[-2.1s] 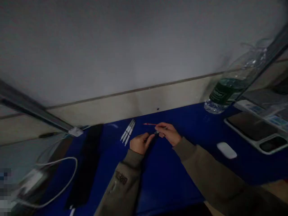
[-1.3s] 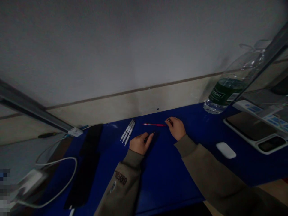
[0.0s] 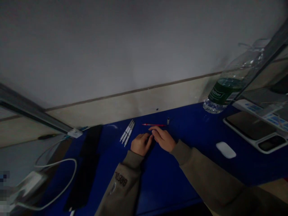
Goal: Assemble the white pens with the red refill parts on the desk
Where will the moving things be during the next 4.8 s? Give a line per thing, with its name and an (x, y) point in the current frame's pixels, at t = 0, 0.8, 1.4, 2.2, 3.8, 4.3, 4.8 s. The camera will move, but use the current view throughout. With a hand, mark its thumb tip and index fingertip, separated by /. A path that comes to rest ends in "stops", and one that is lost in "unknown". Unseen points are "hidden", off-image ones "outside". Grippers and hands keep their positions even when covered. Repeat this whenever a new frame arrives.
right hand: (153, 132)/(149, 131) (152, 134)/(149, 137) (156, 128)/(152, 129) stops

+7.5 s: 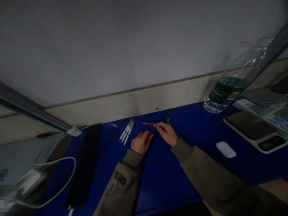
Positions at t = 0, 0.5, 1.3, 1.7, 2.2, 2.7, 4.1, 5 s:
gray pen tip cap: (169, 120) (169, 120) (169, 120) (169, 120) (169, 120) hidden (159, 125) (156, 128)
right hand: (157, 127)/(153, 127) (157, 128)/(153, 127) (151, 132)/(146, 128) (153, 134)/(144, 127) (152, 135)/(145, 126) (163, 126)/(154, 124) (159, 122)/(159, 123) (152, 131)/(154, 132)

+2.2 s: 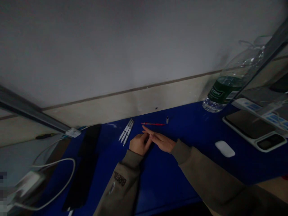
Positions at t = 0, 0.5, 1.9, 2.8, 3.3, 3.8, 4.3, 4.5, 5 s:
gray pen tip cap: (167, 121) hidden (158, 125) (155, 128) (153, 130) (152, 131) stops
right hand: (151, 136)/(144, 127) (162, 126)/(153, 124) (158, 123)/(158, 123) (151, 131)/(153, 132) (150, 133)/(151, 133) (151, 131)/(153, 134) (151, 131)/(152, 132) (151, 130)/(154, 134) (151, 130)/(154, 135)

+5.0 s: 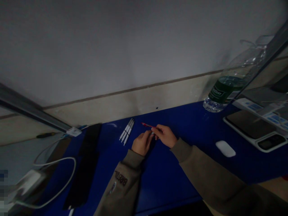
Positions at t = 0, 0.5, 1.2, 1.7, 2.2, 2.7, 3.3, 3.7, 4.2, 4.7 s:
white pen: (150, 136) (149, 136) (150, 135) (149, 135) (148, 135) (150, 134) (150, 134) (152, 133) (142, 129) (142, 130)
gray pen tip cap: (153, 132) (153, 132) (153, 131) (152, 131) (152, 130) (154, 130) (155, 129) (158, 129) (147, 122) (146, 124)
left hand: (152, 137)/(152, 134) (153, 137)/(151, 132) (152, 136)/(153, 135) (150, 135)/(150, 138) (150, 135)/(148, 138) (149, 135)/(148, 137) (152, 136)/(149, 134) (153, 136)/(152, 132) (142, 131)/(141, 129) (143, 132)/(141, 133)
right hand: (152, 130)/(154, 134) (152, 130)/(155, 135) (152, 131)/(153, 133) (151, 132)/(150, 132) (152, 131)/(151, 131) (151, 131)/(152, 134) (153, 127)/(156, 133) (156, 125)/(162, 132) (160, 122)/(159, 124) (158, 125)/(158, 128)

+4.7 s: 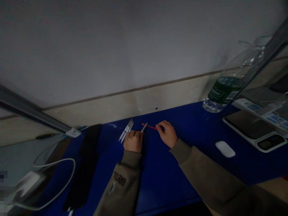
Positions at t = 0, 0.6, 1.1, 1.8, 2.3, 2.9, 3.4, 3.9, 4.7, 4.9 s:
white pen: (142, 131) (138, 131) (137, 130) (134, 130) (129, 137) stops
gray pen tip cap: (146, 125) (141, 124) (140, 124) (136, 126) stops
red pen: (152, 127) (152, 127) (152, 131) (153, 130) (150, 131) stops
left hand: (142, 133)/(141, 133) (139, 132)/(138, 132) (138, 132)/(136, 133) (134, 133)/(135, 129) (149, 135)/(148, 128) (150, 135)/(147, 133) (151, 137)/(149, 134) unknown
right hand: (158, 126)/(157, 129) (155, 131)/(152, 126) (156, 133)/(153, 134) (157, 131)/(153, 127) (152, 134)/(148, 131) (153, 134)/(151, 132) (154, 134)/(152, 134) (154, 134)/(152, 134) (152, 130)/(151, 132) (152, 133)/(150, 132)

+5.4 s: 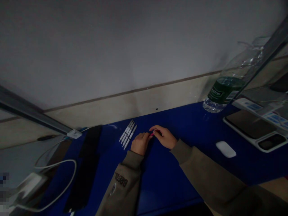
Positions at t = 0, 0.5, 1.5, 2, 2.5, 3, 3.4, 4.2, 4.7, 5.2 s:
red pen: (151, 135) (151, 135) (151, 133) (151, 134) (151, 134) (150, 134) (150, 134) (146, 138) (144, 139) (144, 139)
red pen tip cap: hidden hidden hidden hidden hidden hidden (154, 131) (157, 131) (162, 122) (167, 120)
left hand: (152, 137)/(150, 137) (153, 138)/(152, 136) (151, 136)/(148, 135) (151, 136)/(150, 135) (152, 137)/(151, 135) (152, 137)/(150, 135) (151, 136)/(150, 135) (151, 135)/(145, 143) stops
right hand: (154, 131)/(150, 131) (154, 132)/(149, 131) (154, 129)/(156, 128) (154, 130)/(155, 134) (153, 131)/(153, 131) (153, 133)/(150, 131) (153, 135)/(150, 132) (159, 128)/(154, 127) (164, 120)/(163, 119) (166, 120)/(168, 122)

